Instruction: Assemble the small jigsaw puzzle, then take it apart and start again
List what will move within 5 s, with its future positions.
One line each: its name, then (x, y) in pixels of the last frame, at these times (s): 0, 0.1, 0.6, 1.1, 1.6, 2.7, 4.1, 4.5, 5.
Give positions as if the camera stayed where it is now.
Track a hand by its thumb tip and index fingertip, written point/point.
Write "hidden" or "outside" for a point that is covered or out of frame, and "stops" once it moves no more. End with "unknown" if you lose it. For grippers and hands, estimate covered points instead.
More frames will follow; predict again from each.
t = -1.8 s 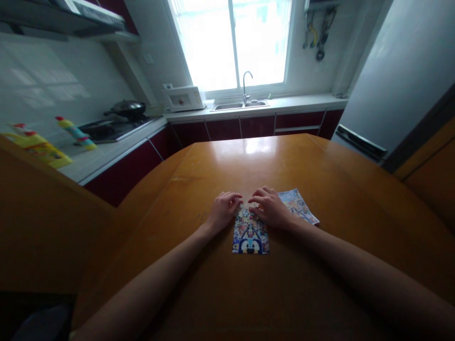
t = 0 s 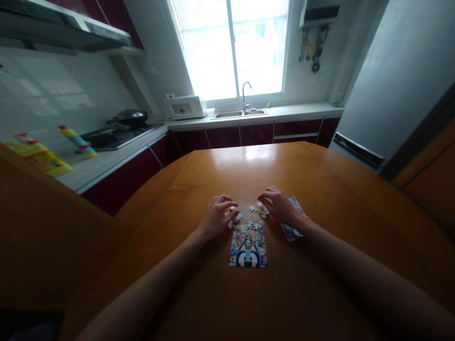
small jigsaw puzzle pieces: (248, 242) (248, 242) (249, 243) (249, 243) (250, 241) (250, 243) (248, 232) stops
left hand: (236, 211)/(238, 209) (239, 216)/(240, 213) (237, 211)/(240, 214) (241, 212)/(247, 209) (240, 213)/(246, 208) (244, 214)/(247, 216) (241, 217)/(248, 215) (238, 212)/(245, 212) (244, 222)/(250, 224)
right hand: (260, 199)/(258, 203) (260, 198)/(258, 203) (264, 196)/(259, 199) (260, 224)/(260, 224) (263, 201)/(260, 204) (249, 215)/(250, 220) (253, 216)/(252, 219) (253, 210)/(251, 214) (257, 210)/(254, 211)

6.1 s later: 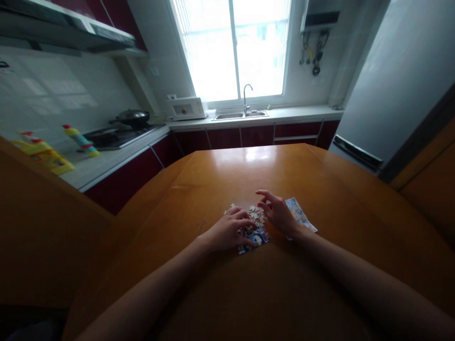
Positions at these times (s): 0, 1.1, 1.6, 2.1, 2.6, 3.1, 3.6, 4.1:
small jigsaw puzzle pieces: (255, 232) (245, 232) (246, 232) (244, 229) (247, 226) (247, 224) (248, 217) (248, 219)
left hand: (254, 245)/(256, 229) (242, 213)/(247, 210) (245, 226)/(244, 225) (240, 226)/(241, 224) (227, 237)/(224, 238) (230, 231)/(236, 228) (241, 231)/(245, 231) (238, 226)/(247, 226)
right hand: (260, 204)/(255, 194) (250, 249)/(246, 237) (253, 226)/(247, 229) (258, 216)/(247, 217) (261, 204)/(252, 209) (259, 238)/(254, 231) (257, 229)/(258, 233) (263, 219)/(256, 222)

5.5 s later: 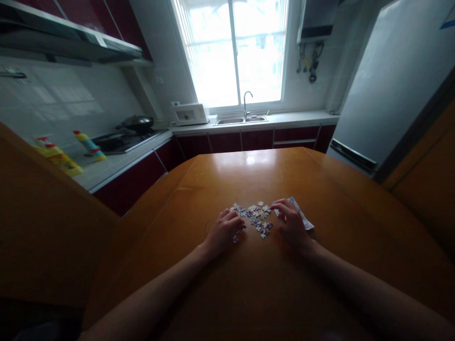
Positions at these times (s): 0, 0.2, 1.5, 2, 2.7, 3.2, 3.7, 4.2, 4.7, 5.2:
small jigsaw puzzle pieces: (255, 218) (253, 218) (251, 221) (238, 217) (210, 221) (203, 215) (201, 219) (198, 222) stops
puzzle reference picture sheet: (296, 214) (296, 214) (296, 214) (296, 214) (296, 214) (290, 215) (287, 212) (252, 236) (164, 225) (166, 225)
left hand: (244, 224)/(242, 228) (239, 219)/(242, 222) (241, 220)/(245, 207) (276, 228)/(278, 209) (216, 220)/(218, 207) (225, 221)/(225, 207) (220, 213)/(215, 202) (248, 228)/(249, 216) (176, 201)/(174, 203) (261, 214)/(258, 200)
right hand: (281, 216)/(270, 212) (279, 216)/(270, 215) (266, 214)/(256, 212) (282, 203)/(275, 203) (279, 205)/(272, 207) (278, 210)/(273, 210) (276, 218)/(277, 216) (258, 226)/(252, 228) (270, 211)/(265, 216) (273, 212)/(272, 198)

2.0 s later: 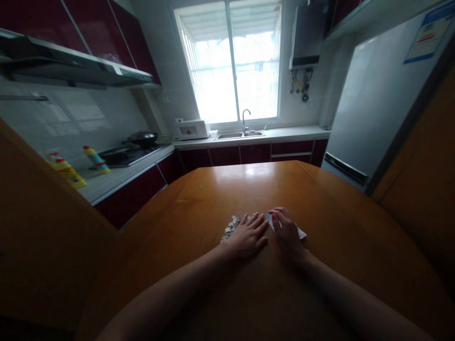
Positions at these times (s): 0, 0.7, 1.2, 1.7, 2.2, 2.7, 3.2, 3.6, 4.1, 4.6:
small jigsaw puzzle pieces: (233, 228) (207, 232) (201, 226) (198, 230) (196, 234) (196, 234) (196, 234) (196, 234) (196, 234) (200, 232)
puzzle reference picture sheet: (289, 226) (289, 226) (282, 227) (281, 224) (246, 248) (163, 236) stops
left hand: (270, 240)/(272, 221) (213, 232)/(215, 218) (221, 233)/(222, 219) (217, 225)/(213, 214) (243, 239)/(245, 227) (176, 213)/(174, 214) (256, 225)/(254, 212) (261, 232)/(257, 217) (259, 231)/(256, 217) (200, 221)/(202, 216)
right hand: (274, 215)/(268, 215) (272, 217)/(266, 219) (271, 222)/(267, 221) (271, 229)/(272, 227) (252, 237)/(247, 239) (263, 223)/(259, 228) (267, 223)/(266, 210) (267, 228)/(266, 216) stops

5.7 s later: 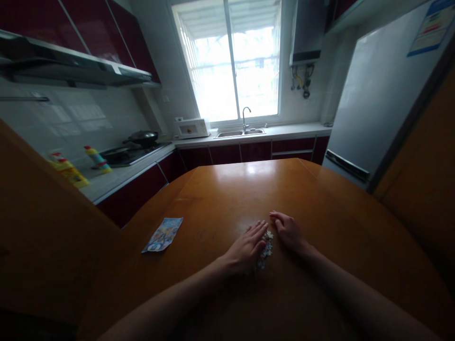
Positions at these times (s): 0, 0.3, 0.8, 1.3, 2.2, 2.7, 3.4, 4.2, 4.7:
small jigsaw puzzle pieces: (264, 248) (255, 250) (255, 250) (255, 250) (255, 250) (255, 250) (255, 250) (252, 252) (251, 252)
puzzle reference picture sheet: (164, 235) (164, 235) (185, 226) (267, 205) (310, 210) (309, 214) (317, 216) stops
left hand: (269, 244)/(269, 226) (223, 224)/(221, 211) (191, 234)/(196, 233) (274, 219)/(277, 209) (254, 209)/(255, 209) (253, 208)/(255, 208) (260, 220)/(257, 220) (253, 242)/(257, 242) (253, 245)/(255, 239)
right hand: (276, 220)/(269, 215) (277, 219)/(271, 217) (277, 219)/(271, 216) (273, 212)/(272, 209) (311, 202)/(315, 203) (308, 214)/(307, 205) (294, 207)/(287, 207) (262, 234)/(258, 237) (256, 241)/(260, 242)

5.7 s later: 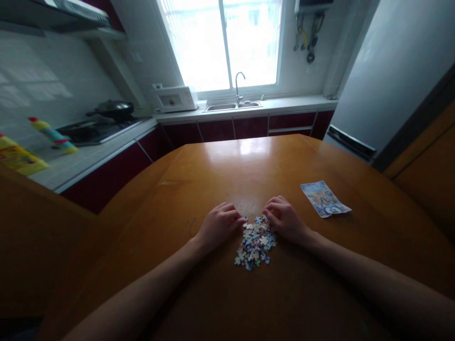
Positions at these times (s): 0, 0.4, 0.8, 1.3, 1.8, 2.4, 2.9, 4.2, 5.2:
left hand: (244, 221)/(240, 224) (235, 211)/(238, 213) (229, 208)/(234, 208) (242, 220)/(247, 219) (241, 218)/(244, 218) (239, 214)/(242, 214) (247, 226)/(250, 227) (245, 220)/(244, 224) (248, 232)/(244, 232)
right hand: (265, 211)/(265, 217) (260, 221)/(254, 222) (256, 235)/(247, 227) (255, 236)/(245, 227) (256, 225)/(251, 224) (256, 223)/(253, 213) (266, 207)/(259, 206) (277, 198)/(278, 201) (258, 223)/(258, 226)

